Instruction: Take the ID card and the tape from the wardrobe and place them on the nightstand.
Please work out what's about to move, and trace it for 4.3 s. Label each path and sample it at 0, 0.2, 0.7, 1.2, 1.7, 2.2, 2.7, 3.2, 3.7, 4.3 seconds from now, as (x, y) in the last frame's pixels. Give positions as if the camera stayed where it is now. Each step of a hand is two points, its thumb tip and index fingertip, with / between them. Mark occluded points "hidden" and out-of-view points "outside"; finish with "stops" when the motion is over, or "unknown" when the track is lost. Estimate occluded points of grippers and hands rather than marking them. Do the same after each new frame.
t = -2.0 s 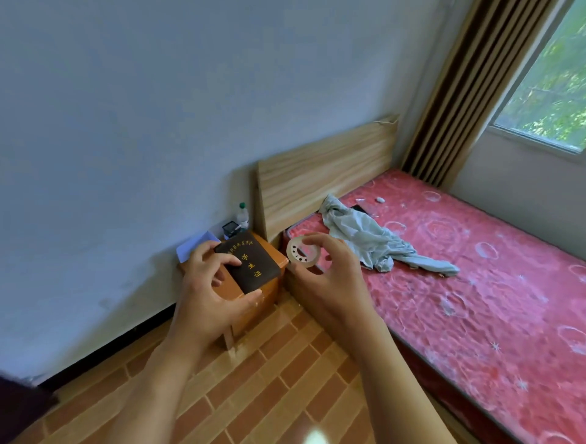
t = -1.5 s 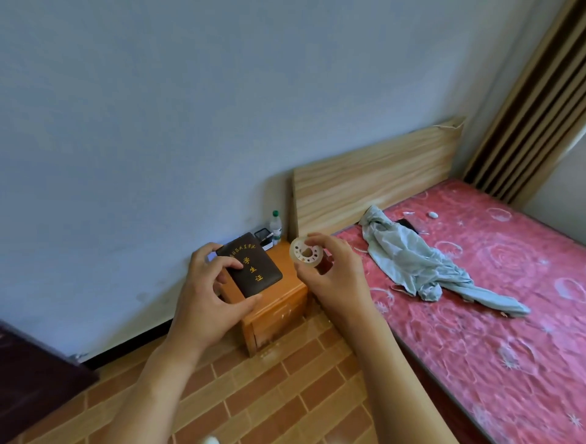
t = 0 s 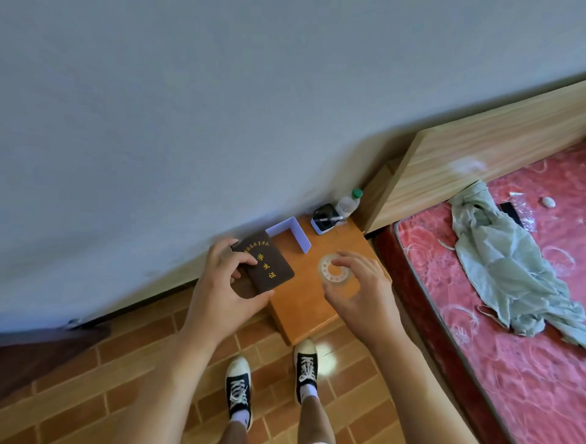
dark student ID card booklet: (264, 262) (273, 259) (276, 263) (271, 263) (271, 262) (271, 261) (271, 255) stops
small roll of clear tape: (334, 268) (331, 259) (308, 261) (291, 262) (291, 259) (288, 256) (286, 241) stops
left hand: (270, 297)/(256, 266) (281, 287)/(267, 261) (281, 282)/(272, 265) (274, 281)/(267, 266) (274, 279)/(273, 267) (274, 289)/(275, 274) (276, 286)/(275, 268) (276, 283)/(277, 264) (279, 281)/(278, 261) (274, 286)/(261, 274)
right hand: (324, 288)/(329, 267) (324, 276)/(326, 257) (304, 273)/(304, 260) (290, 271)/(290, 262) (293, 271)/(291, 261) (297, 282)/(290, 265) (289, 266)/(286, 245) (289, 265)/(286, 244) (292, 269)/(287, 247) (287, 286)/(286, 264)

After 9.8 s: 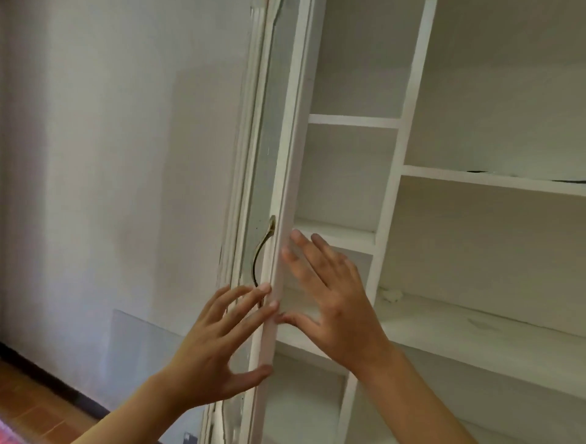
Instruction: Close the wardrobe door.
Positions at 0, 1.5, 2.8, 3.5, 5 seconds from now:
white-framed glass wardrobe door: (271, 201) (338, 233) (487, 268) (487, 268) hidden
left hand: (274, 364)/(274, 299) (362, 311)/(369, 285) (398, 332)/(396, 296) outside unknown
right hand: (278, 312)/(292, 245) (377, 280)/(380, 247) (440, 311)/(448, 264) outside unknown

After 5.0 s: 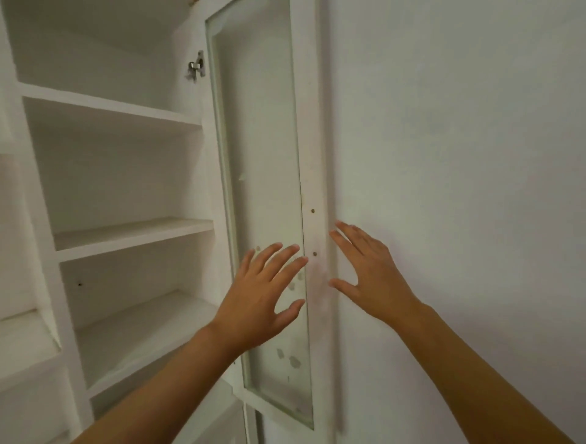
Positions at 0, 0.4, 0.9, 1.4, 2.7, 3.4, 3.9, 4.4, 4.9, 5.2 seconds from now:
white-framed glass wardrobe door: (266, 201) (266, 201) (271, 201) (239, 215) (144, 215) (127, 214) (125, 215) stops
left hand: (304, 299)/(304, 258) (326, 297)/(333, 262) (312, 293)/(322, 261) (261, 320)/(265, 285) (96, 340)/(105, 297) (76, 325)/(78, 296) (85, 320)/(78, 294) (86, 320)/(78, 293) (86, 320)/(80, 293) (81, 315)/(78, 295)
right hand: (327, 279)/(333, 229) (337, 285)/(343, 231) (325, 283)/(330, 230) (269, 303)/(273, 236) (108, 271)/(108, 228) (77, 267)/(79, 227) (75, 265)/(79, 227) (79, 265)/(81, 227) (80, 265)/(80, 228) (72, 264)/(74, 227)

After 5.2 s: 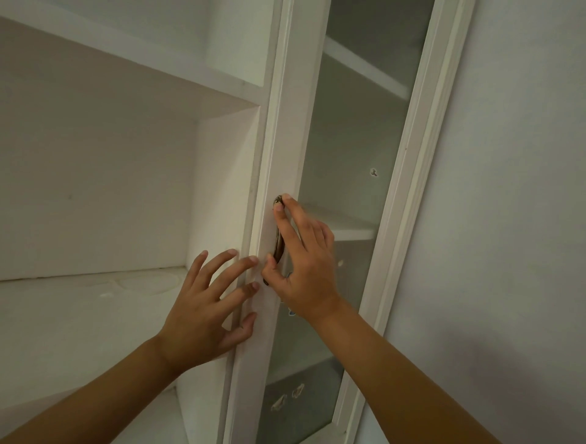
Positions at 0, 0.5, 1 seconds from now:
white-framed glass wardrobe door: (336, 209) (337, 210) (353, 214)
right hand: (267, 250)/(282, 207) (265, 251)/(281, 207) (290, 271)/(296, 219)

